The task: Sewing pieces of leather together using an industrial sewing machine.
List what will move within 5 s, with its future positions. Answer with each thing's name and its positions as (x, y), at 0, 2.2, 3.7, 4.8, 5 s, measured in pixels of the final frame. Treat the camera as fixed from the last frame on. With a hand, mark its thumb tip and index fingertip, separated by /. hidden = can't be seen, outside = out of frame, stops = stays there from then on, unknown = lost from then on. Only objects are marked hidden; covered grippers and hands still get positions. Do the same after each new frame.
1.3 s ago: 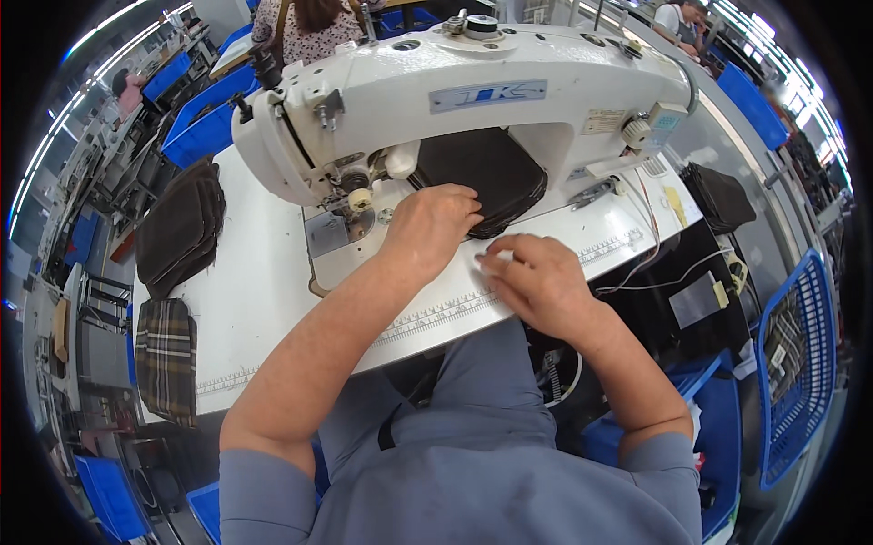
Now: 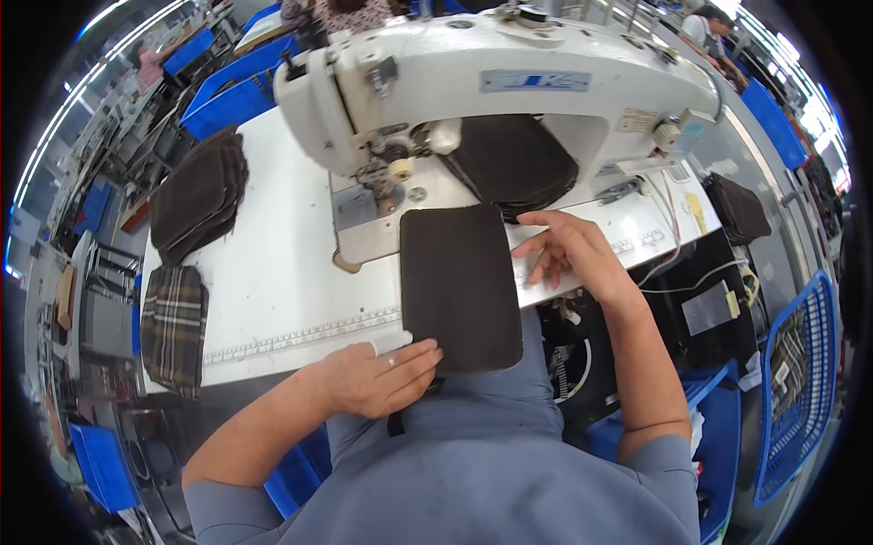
dark brown leather panel: (460, 287) (423, 343) (376, 338) (386, 338) (374, 331)
plaid fabric panel: (175, 327) (359, 301) hidden hidden hidden
left hand: (415, 371)/(423, 367) (334, 229)/(320, 221) (345, 280)/(372, 292) (364, 301)/(362, 297) (349, 270)/(353, 269)
right hand: (546, 222)/(521, 219) (430, 276)/(435, 273) (375, 294)/(392, 288) (372, 295)/(390, 291) (365, 275)/(379, 270)

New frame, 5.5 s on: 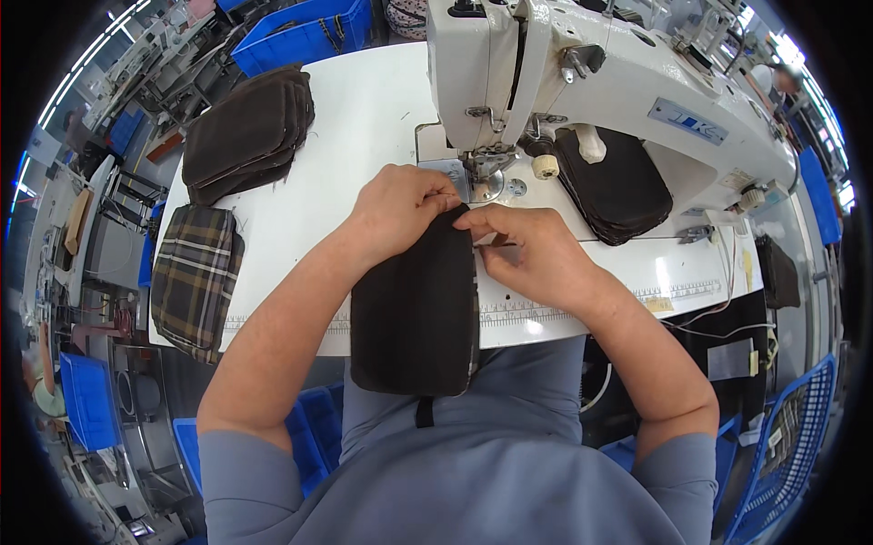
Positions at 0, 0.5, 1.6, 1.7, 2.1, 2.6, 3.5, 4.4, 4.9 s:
dark brown leather panel: (415, 302) (421, 267) (423, 238) (421, 239) (424, 241) (425, 242) (426, 241) (425, 239) (424, 203)
left hand: (451, 201)/(451, 202) (458, 181)/(451, 177) (462, 279)/(462, 245) (458, 331)/(463, 293) (450, 323)/(459, 313) (450, 324)/(461, 316) (446, 309)/(451, 303) (445, 329)/(478, 280) (428, 279)/(469, 262)
right hand: (474, 250)/(463, 225) (493, 225)/(475, 210) (504, 235)/(498, 221) (502, 273)/(498, 259) (483, 355)/(481, 328) (483, 345)/(477, 326) (489, 310)/(486, 299) (501, 324)/(494, 312) (496, 286)/(497, 274)

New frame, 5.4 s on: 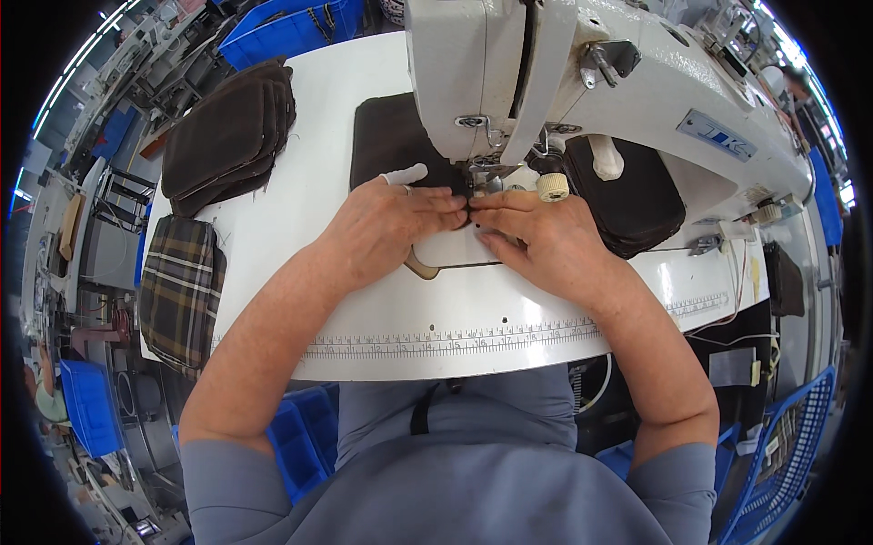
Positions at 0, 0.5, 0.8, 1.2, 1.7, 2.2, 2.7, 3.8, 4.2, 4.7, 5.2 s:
dark brown leather panel: (406, 154) (371, 184) (376, 212) (384, 229) (384, 227) (384, 226) (384, 228) (383, 229) (385, 217) (376, 176) (392, 244)
left hand: (417, 224)/(456, 215) (438, 215)/(455, 197) (454, 244)/(453, 196) (450, 286)/(458, 209) (439, 278)/(458, 266) (438, 283)/(452, 272) (452, 284)/(454, 277) (424, 280)/(458, 267) (404, 267)/(463, 261) (417, 212)/(459, 205) (440, 215)/(447, 197)
right hand: (488, 238)/(482, 222) (488, 229)/(483, 202) (491, 233)/(486, 207) (487, 280)/(489, 250) (479, 310)/(479, 285) (477, 307)/(481, 288) (489, 302)/(494, 291) (487, 284)/(491, 276) (493, 271)/(494, 264) (485, 240)/(482, 208) (485, 240)/(485, 206)

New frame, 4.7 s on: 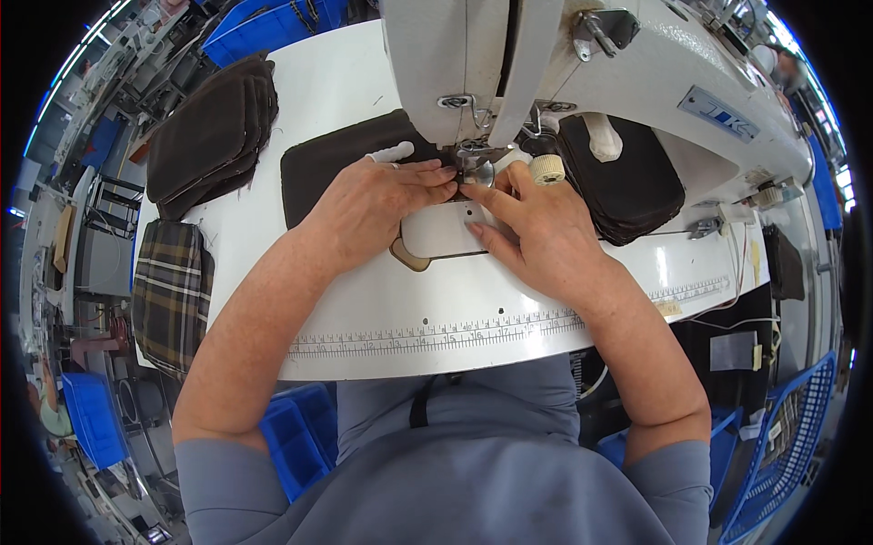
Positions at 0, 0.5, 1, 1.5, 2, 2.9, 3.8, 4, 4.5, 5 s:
dark brown leather panel: (363, 166) (382, 235) (395, 258) (400, 260) (400, 255) (401, 257) (409, 249) (406, 226) (400, 173) (385, 132)
left hand: (407, 201)/(450, 193) (431, 203)/(437, 185) (433, 193)/(437, 173) (456, 332)/(457, 243) (420, 339)/(460, 297) (443, 352)/(446, 343) (458, 299)/(475, 244) (449, 297)/(472, 243) (405, 246)/(453, 238) (418, 192)/(445, 182)
right hand: (479, 228)/(475, 195) (478, 228)/(477, 193) (476, 250)/(474, 226) (471, 305)/(475, 264) (481, 370)/(479, 340) (485, 358)/(480, 342) (491, 340)/(492, 333) (491, 316)/(496, 310) (489, 253)/(485, 241) (481, 212)/(471, 186)

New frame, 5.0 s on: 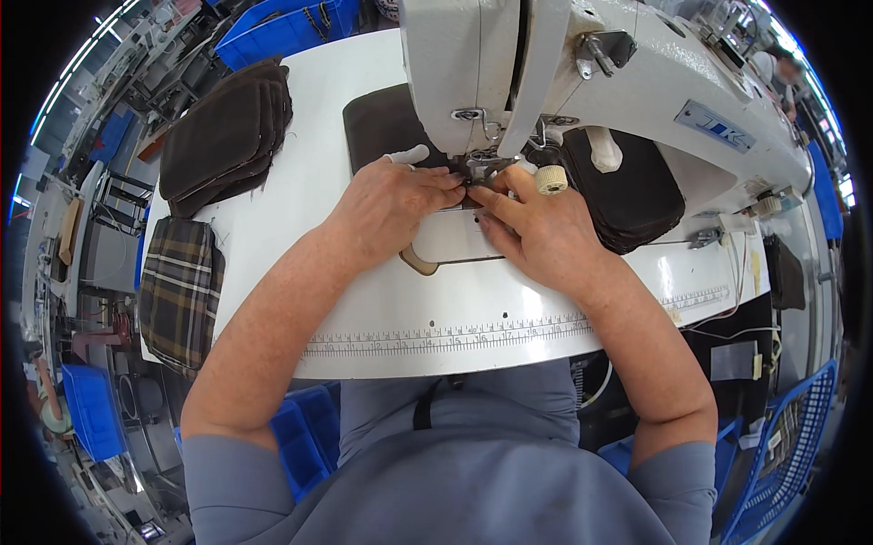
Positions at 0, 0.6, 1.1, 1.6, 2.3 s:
dark brown leather panel: (396, 140) (369, 198) (383, 226) (382, 225) (383, 218)
left hand: (427, 199)/(453, 190) (445, 222)/(451, 194) (457, 240)/(459, 188) (459, 252)/(466, 195) (442, 274)/(462, 247)
right hand: (488, 220)/(478, 195) (493, 219)/(488, 197) (491, 243)/(485, 224) (492, 262)/(487, 243) (493, 279)/(489, 265)

